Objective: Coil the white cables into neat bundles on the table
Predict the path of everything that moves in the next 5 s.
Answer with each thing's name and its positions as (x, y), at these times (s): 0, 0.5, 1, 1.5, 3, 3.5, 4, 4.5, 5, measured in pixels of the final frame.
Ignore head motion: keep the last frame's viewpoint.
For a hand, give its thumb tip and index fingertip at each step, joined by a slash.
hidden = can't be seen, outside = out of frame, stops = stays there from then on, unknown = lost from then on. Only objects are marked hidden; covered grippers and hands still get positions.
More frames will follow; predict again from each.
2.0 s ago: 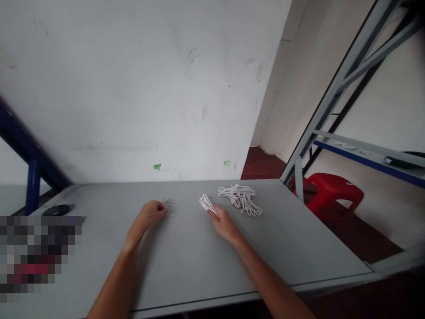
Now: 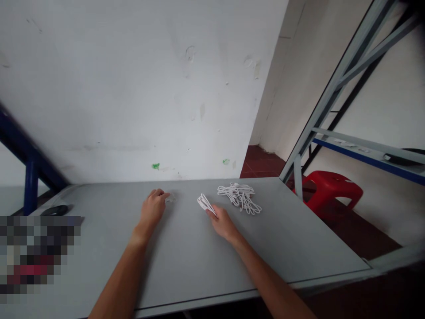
white twist tie: hidden (172, 194) (202, 213) (201, 213) (206, 209) (205, 208) hidden hidden hidden
left hand: (161, 200)/(170, 196) (172, 194)/(173, 193) (203, 213)/(205, 214) (203, 214)/(205, 213) (206, 208)/(207, 209) (205, 207)/(204, 209) (206, 207)/(205, 209) (207, 207)/(207, 209) (206, 209)/(206, 212)

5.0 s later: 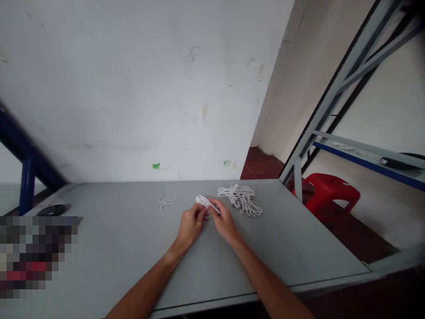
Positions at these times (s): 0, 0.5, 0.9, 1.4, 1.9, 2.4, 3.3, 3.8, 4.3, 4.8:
coiled white cable: (207, 204) (208, 204) (205, 205) (203, 204) (201, 205) (201, 208) (207, 213) (208, 217) (208, 217) (205, 215)
left hand: (207, 210)/(208, 214) (207, 212)/(207, 217) (208, 211)/(209, 216) (208, 209)/(204, 213) (206, 209)/(195, 206) (206, 209)/(198, 198) (209, 214)/(203, 197) (207, 217)/(206, 199) (209, 216)/(204, 199) (210, 216)/(210, 207)
right hand: (210, 206)/(207, 200) (212, 206)/(209, 200) (210, 206)/(207, 202) (208, 207)/(205, 203) (208, 208)/(203, 207) (209, 210)/(203, 210) (210, 211)/(208, 211) stops

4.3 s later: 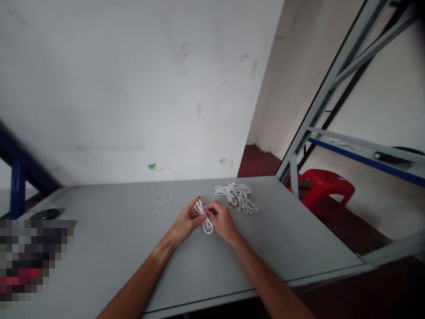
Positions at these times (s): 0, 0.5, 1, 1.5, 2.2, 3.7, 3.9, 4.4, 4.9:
coiled white cable: (205, 216) (201, 214) (201, 213) (202, 208) stops
left hand: (205, 216)/(201, 198) (206, 215)/(206, 206) (206, 216)/(208, 205) (203, 214)/(208, 209) (199, 218)/(205, 202) (200, 216)/(205, 202) (200, 215)/(204, 201) (200, 215)/(204, 202) (202, 212)/(207, 206)

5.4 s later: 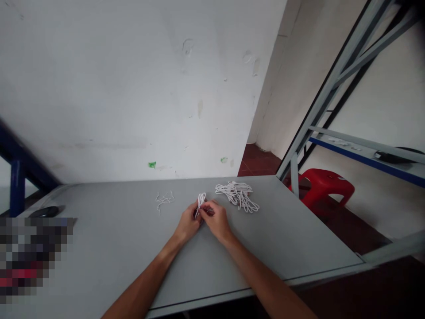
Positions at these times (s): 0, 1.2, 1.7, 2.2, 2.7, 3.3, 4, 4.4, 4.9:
left hand: (205, 213)/(208, 204) (202, 208)/(202, 211) (201, 207)/(202, 210) (202, 207)/(202, 210) (203, 207)/(202, 207) (203, 210)/(199, 212) stops

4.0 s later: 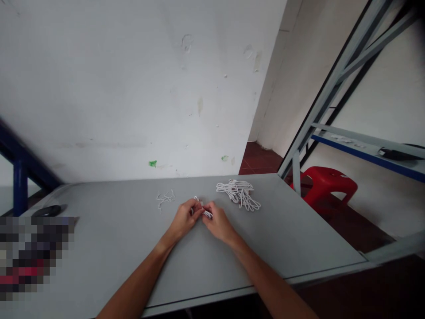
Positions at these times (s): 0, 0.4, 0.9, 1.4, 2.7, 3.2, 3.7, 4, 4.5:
coiled white cable: (203, 209) (202, 206) (202, 205) (201, 200) (201, 199) (202, 199) stops
left hand: (204, 209)/(200, 213) (206, 207)/(202, 211) (205, 207)/(200, 210) (206, 205)/(202, 209) (203, 202)/(201, 210) (203, 204)/(200, 212) (204, 203)/(203, 211) (200, 203)/(198, 202) (199, 210)/(203, 207)
right hand: (203, 216)/(202, 211) (205, 214)/(203, 212) (204, 214)/(203, 211) (201, 213)/(204, 207) (203, 206)/(202, 207) unknown

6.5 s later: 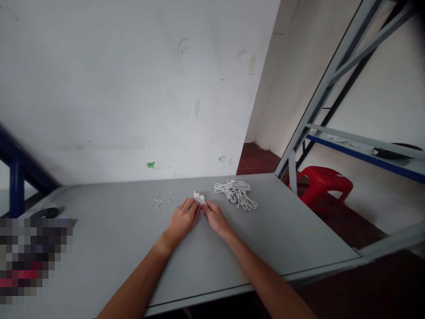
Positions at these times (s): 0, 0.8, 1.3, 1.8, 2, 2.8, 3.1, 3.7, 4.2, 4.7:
left hand: (199, 208)/(200, 210) (200, 207)/(194, 201) (200, 216)/(202, 201) (198, 209)/(200, 205) (196, 208)/(197, 207) (189, 238)/(188, 214) (189, 238)/(188, 214) (194, 226)/(195, 217) (203, 197)/(202, 192) (203, 214)/(204, 210)

